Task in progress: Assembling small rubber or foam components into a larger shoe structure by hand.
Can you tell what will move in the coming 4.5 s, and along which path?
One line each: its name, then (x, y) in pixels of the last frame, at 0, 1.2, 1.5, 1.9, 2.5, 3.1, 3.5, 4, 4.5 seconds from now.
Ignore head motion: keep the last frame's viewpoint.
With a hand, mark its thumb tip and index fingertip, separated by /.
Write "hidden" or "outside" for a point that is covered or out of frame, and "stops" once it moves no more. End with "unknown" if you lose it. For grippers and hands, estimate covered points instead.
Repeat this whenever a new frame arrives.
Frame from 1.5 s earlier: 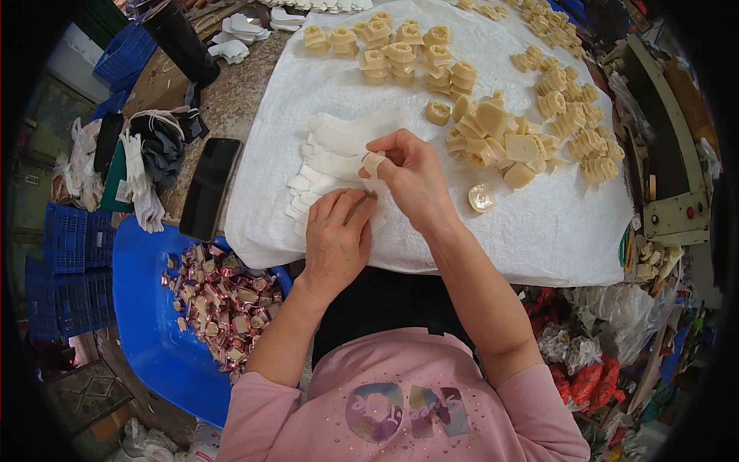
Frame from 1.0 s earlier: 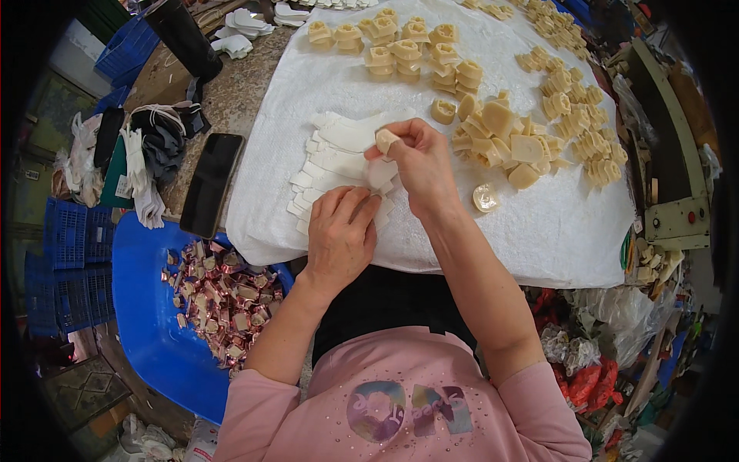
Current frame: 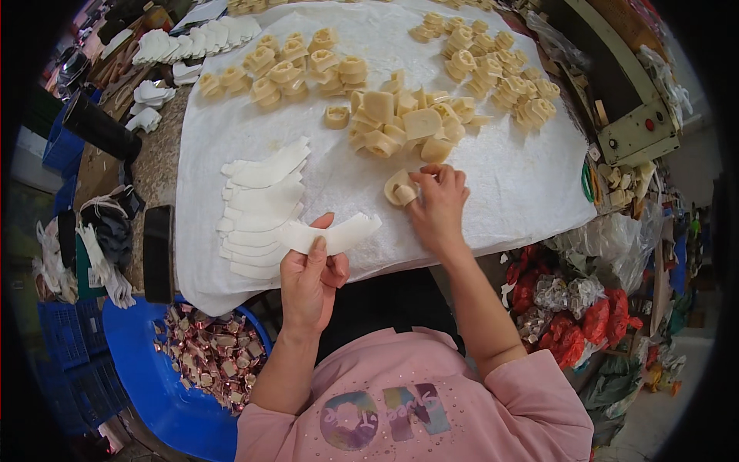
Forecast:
white and metallic pink curved strip: (329, 238) (323, 259) (329, 250) (340, 257) (362, 263) (359, 269) (368, 237) (385, 258) (390, 270)
beige plastic heel block: (400, 185) (361, 262) (360, 253) (356, 253) (379, 264) (371, 265) (345, 262) (381, 266) (376, 272)
left hand: (313, 238)/(329, 219) (328, 263)/(353, 242) (321, 259)/(341, 237) (336, 259)/(341, 250) (360, 269)/(357, 249) (359, 264)/(353, 268) (347, 273)/(343, 275) (370, 282)/(372, 278) (372, 281)/(362, 284)
right hand: (417, 196)/(415, 174) (374, 257)/(372, 245) (376, 254)/(371, 243) (382, 266)/(378, 267) (383, 266)/(376, 259) (374, 267)/(362, 257) (384, 267)/(379, 251) (408, 264)/(383, 258) (389, 265)/(378, 248)

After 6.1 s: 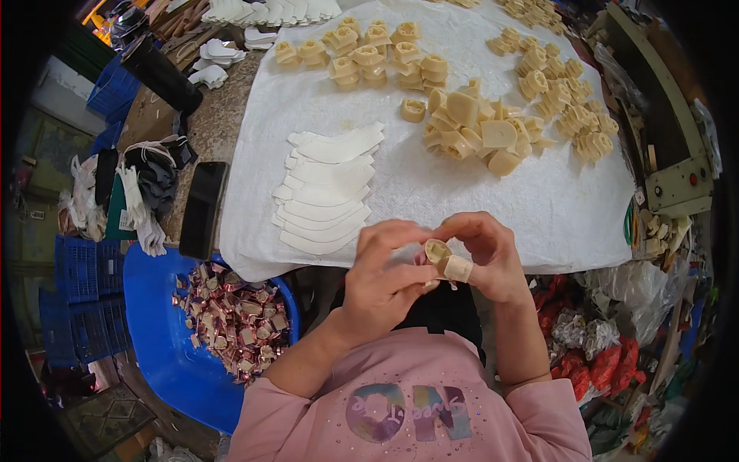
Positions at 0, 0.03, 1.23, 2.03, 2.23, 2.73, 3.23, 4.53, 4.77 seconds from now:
white and metallic pink curved strip: (424, 254) (423, 252) (419, 249) (416, 242) (416, 251) (419, 250) (419, 244) (196, 297) hidden
beige plastic heel block: (436, 252) (438, 248) (420, 259) (416, 248) (420, 254) (420, 253) (418, 249) (196, 299) hidden
left hand: (430, 273)/(428, 268) (429, 274)/(429, 263) (403, 245)/(404, 206) (428, 265)/(406, 216) (419, 266)/(412, 227) (429, 264)/(415, 233) (431, 254)/(407, 235) (210, 291)/(199, 280) (203, 292)/(189, 280)
right hand: (443, 264)/(442, 223) (443, 263)/(443, 222) (431, 258)/(409, 235) (428, 247)/(425, 234) (437, 230)/(428, 233) (444, 238)/(429, 238) (440, 235)/(422, 229) (390, 194)/(375, 168) (366, 183)/(352, 167)

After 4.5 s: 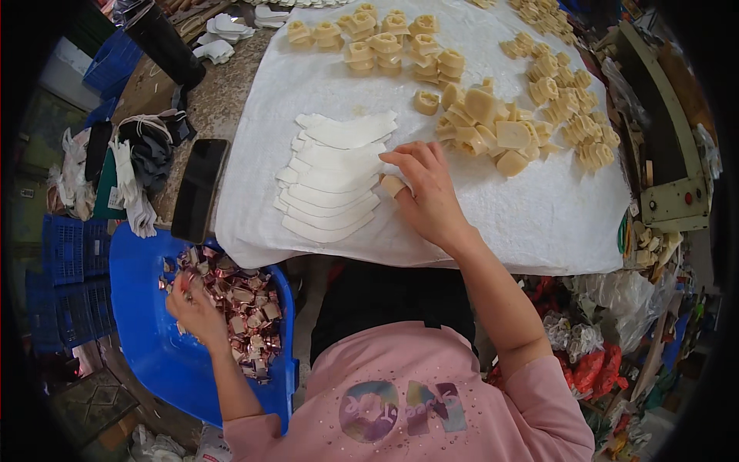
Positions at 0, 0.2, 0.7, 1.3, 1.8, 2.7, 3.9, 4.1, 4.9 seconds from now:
white and metallic pink curved strip: (335, 182) (335, 182) (335, 182) (335, 182) (335, 182) (335, 182) (360, 92) (367, 190) (391, 213)
cluster of beige heel blocks: hidden hidden hidden hidden hidden (493, 126) (493, 126) (493, 126) (465, 144)
left hand: (202, 277)/(191, 265) (195, 278)/(180, 265) (321, 208)/(323, 196) (320, 211)/(318, 197) (319, 212)/(320, 200) (341, 221)/(346, 200) (351, 224)/(353, 200) (366, 221)/(375, 200) (385, 214)/(401, 198)
right hand: (399, 186)/(386, 159) (375, 173)/(362, 156) (347, 171)/(339, 166) (311, 181)/(306, 174) (344, 175)/(339, 167) (386, 172)/(372, 164) (416, 127)/(407, 107) (421, 202)/(409, 191) (494, 210)/(489, 177)

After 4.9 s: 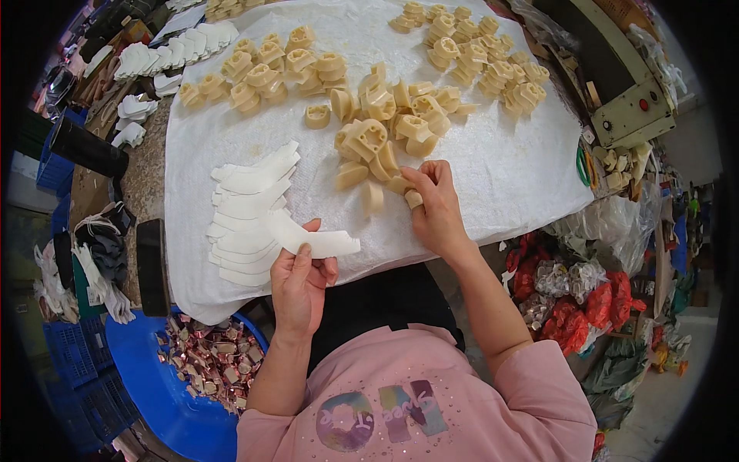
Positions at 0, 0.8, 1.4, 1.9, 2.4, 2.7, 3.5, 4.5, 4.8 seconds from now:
white and metallic pink curved strip: (312, 241) (322, 245) (314, 263) (319, 267) (333, 266) (336, 265) (340, 282) (366, 259) (377, 280)
beige plastic heel block: (398, 184) (396, 232) (356, 276) (350, 267) (347, 258) (350, 255) (350, 271) (362, 268) (363, 278)
left hand: (304, 246)/(319, 223) (309, 248)/(331, 227) (319, 269)/(349, 237) (316, 273)/(332, 243) (329, 271)/(331, 255) (336, 273)/(333, 254) (347, 278)/(338, 276) (355, 284)/(358, 280) (355, 285)/(345, 290)
right hand: (423, 199)/(404, 169) (397, 244)/(405, 213) (371, 267)/(365, 263) (364, 264)/(362, 256) (372, 273)/(371, 277) (372, 263)/(362, 264) (364, 276)/(350, 262) (384, 275)/(365, 261) (378, 268)/(365, 250)

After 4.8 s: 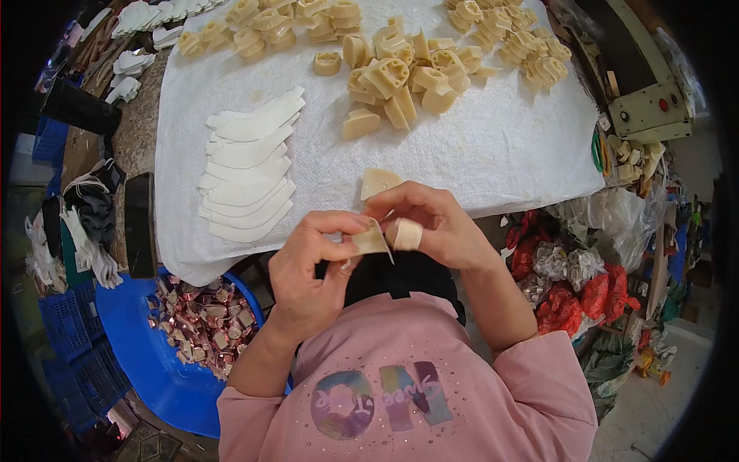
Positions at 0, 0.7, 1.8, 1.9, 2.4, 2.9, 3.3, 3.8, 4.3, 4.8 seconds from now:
white and metallic pink curved strip: (385, 240) (361, 215) (360, 223) (354, 227) (352, 232) (352, 231) (341, 223) (337, 213) (354, 239) (362, 240)
beige plastic heel block: (369, 237) (361, 226) (377, 215) (374, 218) (366, 248) (360, 244) (357, 237) (340, 219) (358, 243) (363, 244)
left hand: (360, 245)/(349, 249) (345, 224)/(337, 212) (348, 275)/(346, 218) (337, 253)/(353, 190) (327, 248)/(346, 182) (337, 241)/(336, 192) (332, 224)/(330, 182) (361, 267)/(310, 173) (355, 250)/(350, 212) (381, 245)/(349, 226)
right hand: (387, 226)/(373, 206) (377, 220)/(358, 199) (374, 232)/(370, 175) (371, 242)/(370, 182) (362, 214)/(347, 212) (361, 236)/(330, 218) (359, 232)/(332, 206) (345, 231)/(347, 201) (366, 214)/(364, 222) (378, 206)/(356, 217)

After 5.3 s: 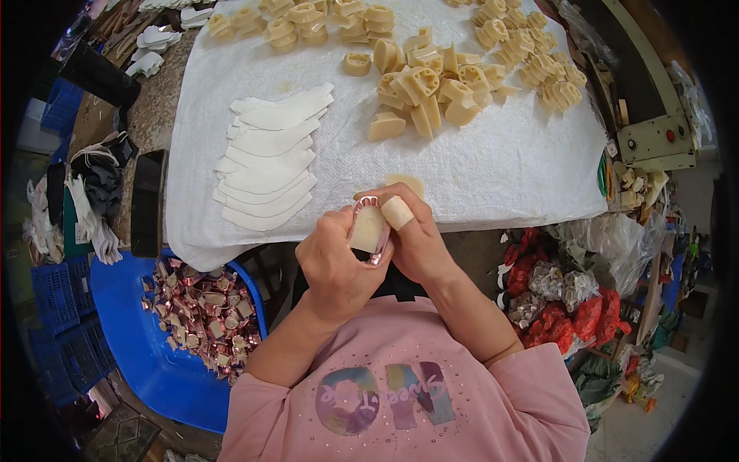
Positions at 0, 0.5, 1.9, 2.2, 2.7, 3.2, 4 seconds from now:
white and metallic pink curved strip: (368, 223) (296, 227) hidden hidden hidden hidden hidden
beige plastic heel block: (367, 229) (294, 231) hidden hidden hidden hidden hidden
white and metallic pink curved strip: (269, 161) (269, 161) (250, 129) (235, 64) (305, 187) (324, 179) (343, 207)
beige plastic heel block: (404, 186) (404, 186) (404, 186) (404, 186) (404, 186) (410, 206) (397, 229)
left hand: (387, 225)/(354, 214) (309, 230)/(272, 216) (316, 196)/(313, 164) (318, 196)/(305, 157) (279, 185)/(301, 164) (310, 183)/(329, 161) (349, 218)/(379, 193)
right hand: (386, 200)/(362, 200) (378, 181)/(341, 172) (293, 111)/(276, 105) (328, 83)/(293, 63) (413, 195)/(394, 165) (432, 218)/(412, 192) (404, 220)/(416, 213)

